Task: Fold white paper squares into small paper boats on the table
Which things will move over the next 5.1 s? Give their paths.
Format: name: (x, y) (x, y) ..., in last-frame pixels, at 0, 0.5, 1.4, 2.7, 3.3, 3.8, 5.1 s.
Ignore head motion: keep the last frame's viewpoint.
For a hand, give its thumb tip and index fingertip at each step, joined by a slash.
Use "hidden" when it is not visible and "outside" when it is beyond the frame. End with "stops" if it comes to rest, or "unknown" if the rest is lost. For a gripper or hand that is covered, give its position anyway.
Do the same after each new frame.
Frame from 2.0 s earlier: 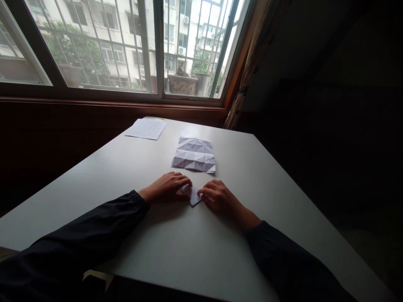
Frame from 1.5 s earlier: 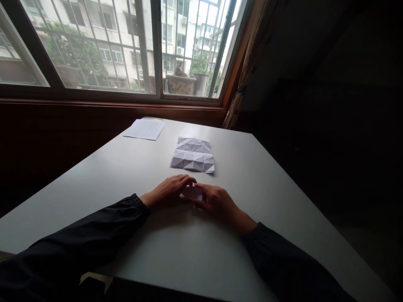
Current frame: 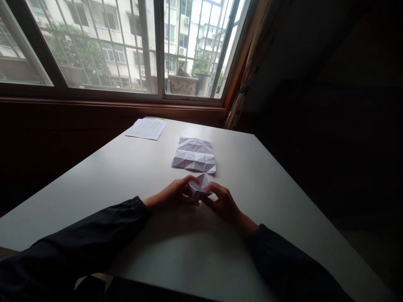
left hand: (199, 206)/(200, 184) (197, 198)/(196, 177) (197, 205)/(202, 181) (191, 191)/(193, 185) (183, 193)/(190, 192) (192, 199)/(193, 198) (192, 199)/(202, 195)
right hand: (201, 196)/(206, 197) (200, 194)/(204, 184) (203, 187)/(202, 178) (203, 192)/(201, 185) (211, 196)/(206, 195) (208, 198)/(206, 201) (207, 202)/(202, 197)

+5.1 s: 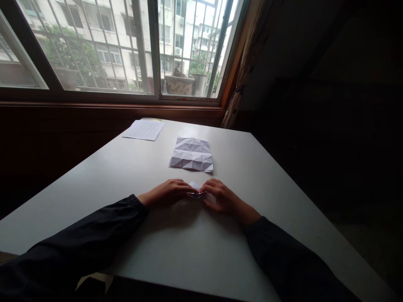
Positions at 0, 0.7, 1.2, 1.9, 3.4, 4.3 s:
left hand: (190, 197)/(199, 193) (191, 188)/(195, 178) (188, 191)/(192, 188) (188, 195)/(194, 193) (194, 198)/(196, 180) (192, 189)/(193, 190)
right hand: (204, 201)/(200, 196) (205, 188)/(202, 188) (203, 193)/(199, 192) (203, 197)/(200, 196) (196, 196)/(199, 194) (196, 197)/(196, 188)

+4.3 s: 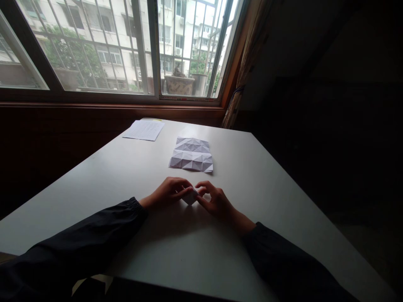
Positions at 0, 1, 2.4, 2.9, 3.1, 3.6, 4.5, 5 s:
left hand: (193, 190)/(193, 191) (185, 175)/(191, 190) (191, 192)/(189, 186) (192, 193)/(190, 187) (192, 193)/(191, 194) (193, 199)/(195, 193) (189, 190)/(190, 189) (187, 179)/(190, 180)
right hand: (196, 198)/(196, 189) (196, 201)/(193, 198) (200, 195)/(194, 197) (200, 194)/(192, 194) (201, 193)/(195, 195) stops

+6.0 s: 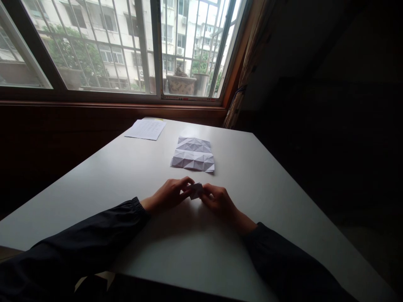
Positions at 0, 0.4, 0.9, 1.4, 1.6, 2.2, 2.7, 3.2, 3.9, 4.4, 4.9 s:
small folded white paper boat: (196, 190) (194, 191) (196, 191) (195, 191) (195, 189) (193, 189) (193, 190) (197, 189) (197, 185) (193, 184) (238, 156)
left hand: (193, 192)/(194, 187) (196, 187)/(197, 185) (196, 188)/(197, 186) (189, 184)/(192, 182) (184, 183)/(190, 182) (190, 190)/(191, 186) (190, 192)/(190, 189) (194, 197)/(191, 189) (195, 192)/(194, 179) (188, 186)/(188, 178) (184, 178)/(187, 175)
right hand: (200, 194)/(199, 194) (198, 192)/(195, 188) (201, 185)/(201, 186) (207, 186)/(203, 185) (211, 187)/(204, 186) (200, 196)/(198, 187) (195, 197)/(197, 190) (196, 195)/(201, 188) (201, 188)/(205, 180) (207, 190)/(202, 188) (244, 167)/(243, 164)

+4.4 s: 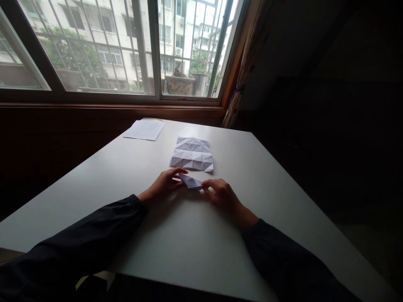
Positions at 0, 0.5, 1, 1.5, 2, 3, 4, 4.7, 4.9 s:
small folded white paper boat: (191, 182) (236, 154) (234, 161) stops
left hand: (186, 184)/(187, 176) (182, 176)/(185, 174) (180, 176)/(186, 163) (180, 177)/(184, 166) (181, 177)/(185, 169) (181, 176)/(181, 162) (177, 170)/(177, 160) (179, 173)/(179, 164) (178, 170)/(178, 166)
right hand: (206, 188)/(201, 186) (242, 165)/(241, 162) (241, 168)/(240, 165) (240, 167)/(244, 159) (202, 187)/(200, 175) (202, 187)/(201, 176) (209, 178)/(204, 175) stops

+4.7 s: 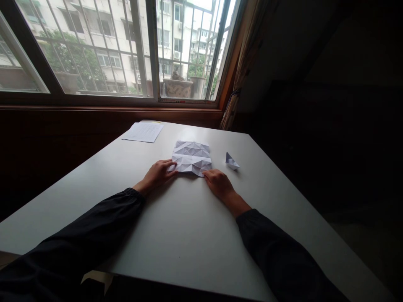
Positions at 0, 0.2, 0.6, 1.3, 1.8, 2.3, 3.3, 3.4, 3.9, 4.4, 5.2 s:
creased white paper sheet: (191, 158) (192, 158) (192, 158) (196, 162) (193, 163) (192, 169) (195, 175) (196, 176) (195, 177) (195, 184) (194, 182)
left hand: (177, 172)/(178, 164) (176, 170)/(177, 165) (174, 164)/(176, 163) (177, 170)/(179, 169) (174, 165)/(171, 155) (174, 166)/(169, 155) (176, 168)/(172, 154) (176, 168)/(173, 157) (176, 171)/(177, 168) (172, 169)/(176, 170) (180, 181)/(184, 172)
right hand: (207, 176)/(203, 175) (206, 177)/(202, 175) (205, 177)/(202, 177) (219, 166)/(216, 164) (214, 178)/(207, 167) (210, 180)/(207, 170) (217, 173)/(219, 162) (214, 175)/(212, 170) (214, 177)/(213, 174) (220, 176)/(214, 177) (209, 181)/(202, 178)

